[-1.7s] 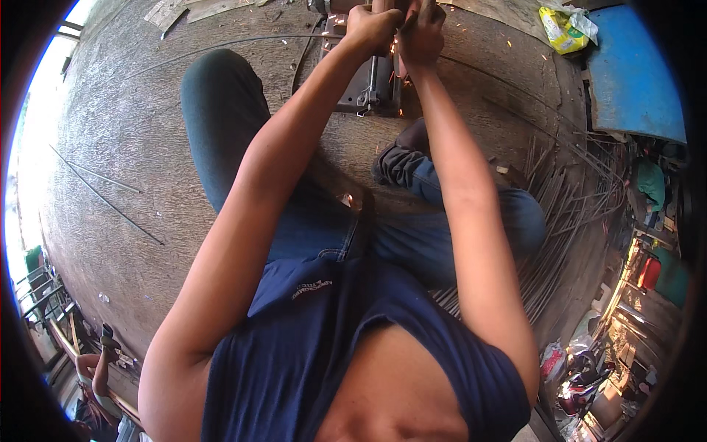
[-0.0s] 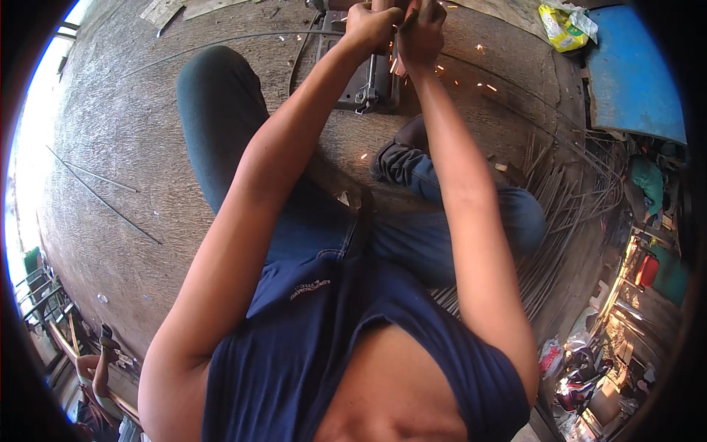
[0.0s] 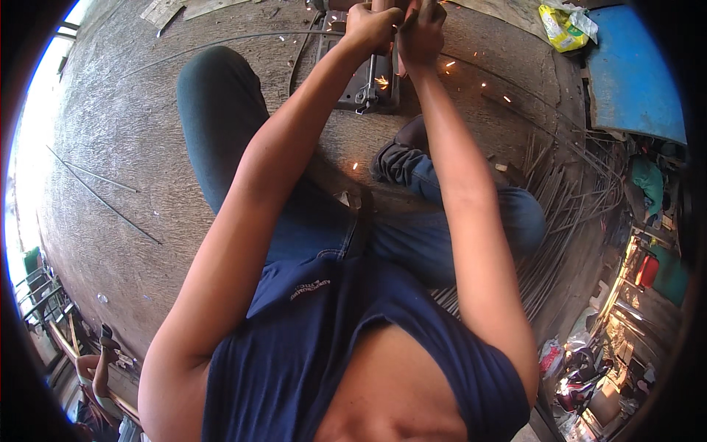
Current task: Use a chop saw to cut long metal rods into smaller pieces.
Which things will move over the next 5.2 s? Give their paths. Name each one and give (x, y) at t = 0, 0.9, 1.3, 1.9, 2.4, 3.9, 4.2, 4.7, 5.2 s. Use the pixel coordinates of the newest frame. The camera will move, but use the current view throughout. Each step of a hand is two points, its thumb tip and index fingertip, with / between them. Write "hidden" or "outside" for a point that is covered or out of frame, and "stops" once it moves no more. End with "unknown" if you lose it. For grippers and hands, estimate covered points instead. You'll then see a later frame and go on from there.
left hand: (398, 10)/(393, 15) (394, 10)/(390, 14) (398, 12)/(392, 16) (396, 13)/(391, 17) (397, 13)/(391, 17) (400, 21)/(390, 24) (400, 23)/(391, 25) (401, 25)/(391, 26) (400, 32)/(384, 27)
right hand: (407, 17)/outside (407, 13)/outside (409, 14)/outside (410, 14)/outside (411, 14)/outside (408, 19)/outside (407, 18)/outside (406, 21)/outside (407, 31)/(426, 7)

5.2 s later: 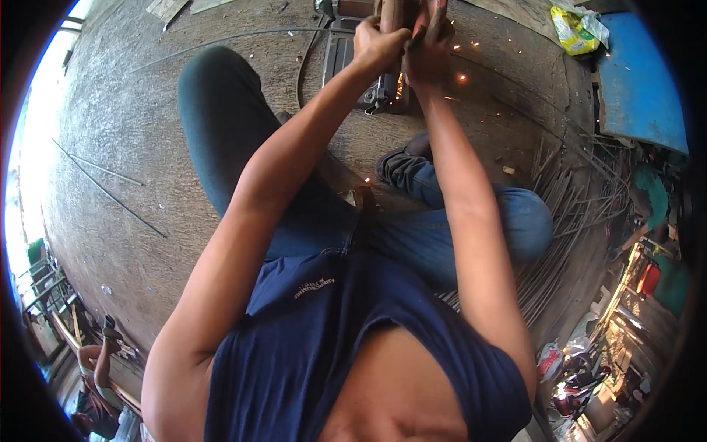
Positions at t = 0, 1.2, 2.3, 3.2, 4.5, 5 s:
chop saw with red guard: (370, 46) (413, 25) (390, 9) (396, 12) (400, 11) (406, 12)
thin metal rod piece: (504, 76) (504, 76) (492, 49) (502, 55) (504, 59) (508, 62)
left hand: (408, 32)/(393, 26) outside outside outside outside outside
right hand: (416, 31)/(435, 8) (482, 76)/(474, 75) (469, 44)/(468, 42) (478, 45)/(470, 40) stops

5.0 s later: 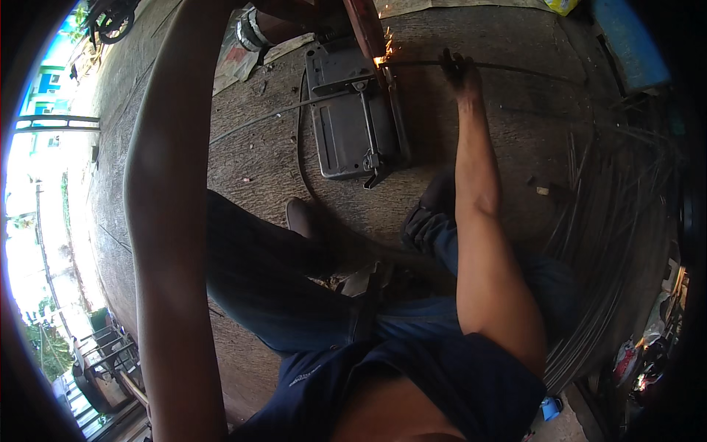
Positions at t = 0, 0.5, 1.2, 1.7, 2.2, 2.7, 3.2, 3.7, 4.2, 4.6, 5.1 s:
chop saw with red guard: (348, 67) (346, 68) (346, 69) (335, 68) (334, 68) (343, 67) (347, 68) (337, 74) (337, 65) (341, 83) (341, 83)
thin metal rod piece: (493, 66) (490, 68) (490, 68) (483, 62) (484, 63) (490, 67) (492, 70) (511, 82) (561, 100) (554, 25) (305, 48)
left hand: outside outside outside outside outside outside outside outside outside (214, 27)/(237, 22) (94, 106)/(126, 61)
right hand: (462, 56)/(451, 51) (462, 57)/(454, 52) (460, 56)/(456, 54) (460, 57)/(459, 56) (466, 57)/(465, 60) (465, 59)/(465, 63) (468, 60)/(467, 67) (498, 66)/(482, 61) (547, 91)/(536, 79) outside (174, 19)/(156, 47)

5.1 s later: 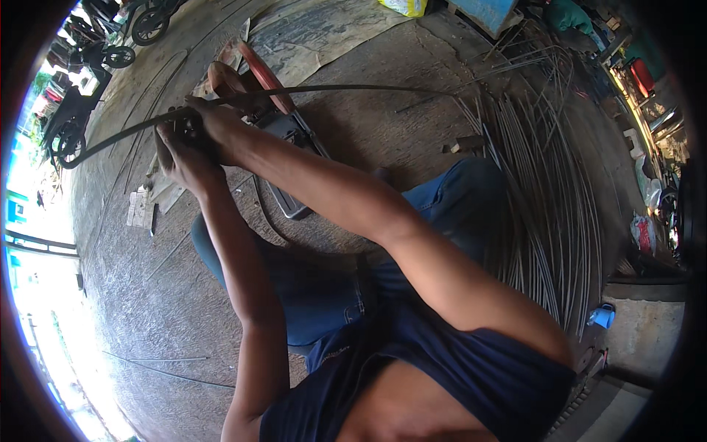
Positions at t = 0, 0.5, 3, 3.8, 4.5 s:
thin metal rod piece: (260, 94) (252, 112) (364, 8) (570, 227) hidden
left hand: (161, 128)/(176, 112) (132, 154)/(134, 143) (123, 76)/(121, 66) (564, 74)/(574, 82) outside
right hand: (190, 98)/(183, 111) (369, 100)/(346, 107) (554, 77)/(554, 67) (564, 322)/(563, 313) (579, 173)/(571, 162)

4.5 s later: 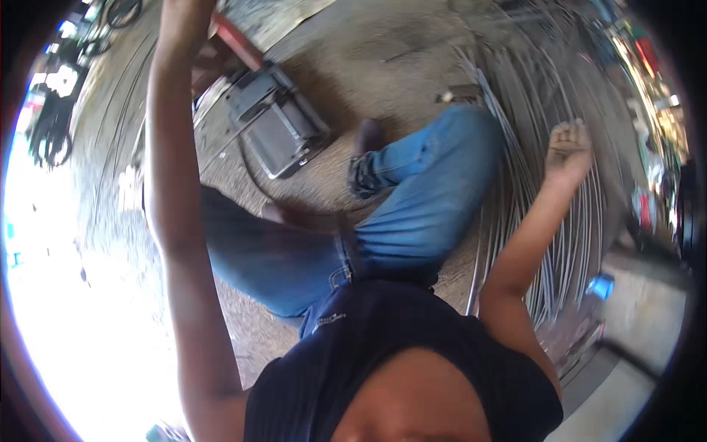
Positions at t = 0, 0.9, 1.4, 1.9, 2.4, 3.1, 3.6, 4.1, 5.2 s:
chop saw with red guard: (256, 94) (249, 107) (247, 108) (247, 110) (249, 107) (246, 110) (245, 108) (244, 113) (264, 99)
left hand: outside (193, 54)/(189, 54) (184, 53)/(193, 54) (185, 52)/(190, 58) (176, 52)/(187, 56) (175, 48)/(186, 51) (168, 49)/(183, 53) (163, 58)/(183, 58) (202, 181)/(205, 176)
right hand: (584, 130)/(575, 118) (328, 144)/(320, 157) (322, 148)/(322, 149) (315, 159)/(325, 150) (322, 162)/(324, 161) (309, 159)/(312, 157) (350, 138)/(338, 142) (343, 138)/(333, 144) (338, 147)/(336, 151)

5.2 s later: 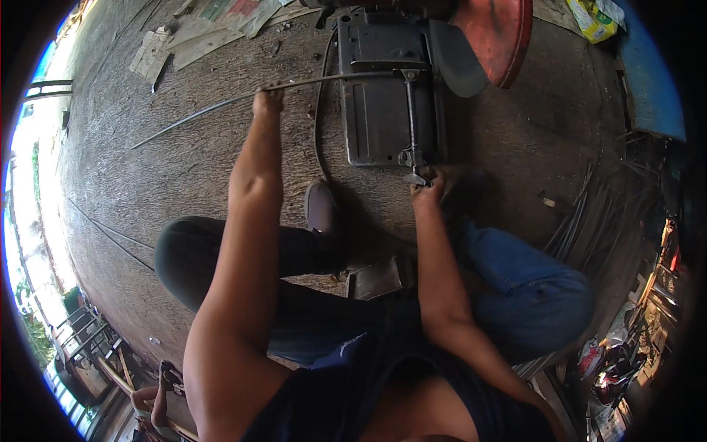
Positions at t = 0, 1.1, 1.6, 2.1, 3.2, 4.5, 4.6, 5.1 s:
thin metal rod piece: (271, 88) (385, 112) (431, 126) (436, 8) (525, 20) (510, 3) (555, 43) (670, 226)
left hand: (252, 89)/(260, 84) (280, 121)/(295, 121) (260, 116)/(272, 107) (170, 25)/outside (151, 48)/(152, 49) outside outside unknown
right hand: (437, 166)/(431, 167) (505, 147)/(501, 143) (573, 183)/(573, 177) (638, 126)/(634, 118) (671, 184)/(660, 162) (639, 199)/(636, 187) (645, 216)/(646, 205) (618, 329)/(623, 320)

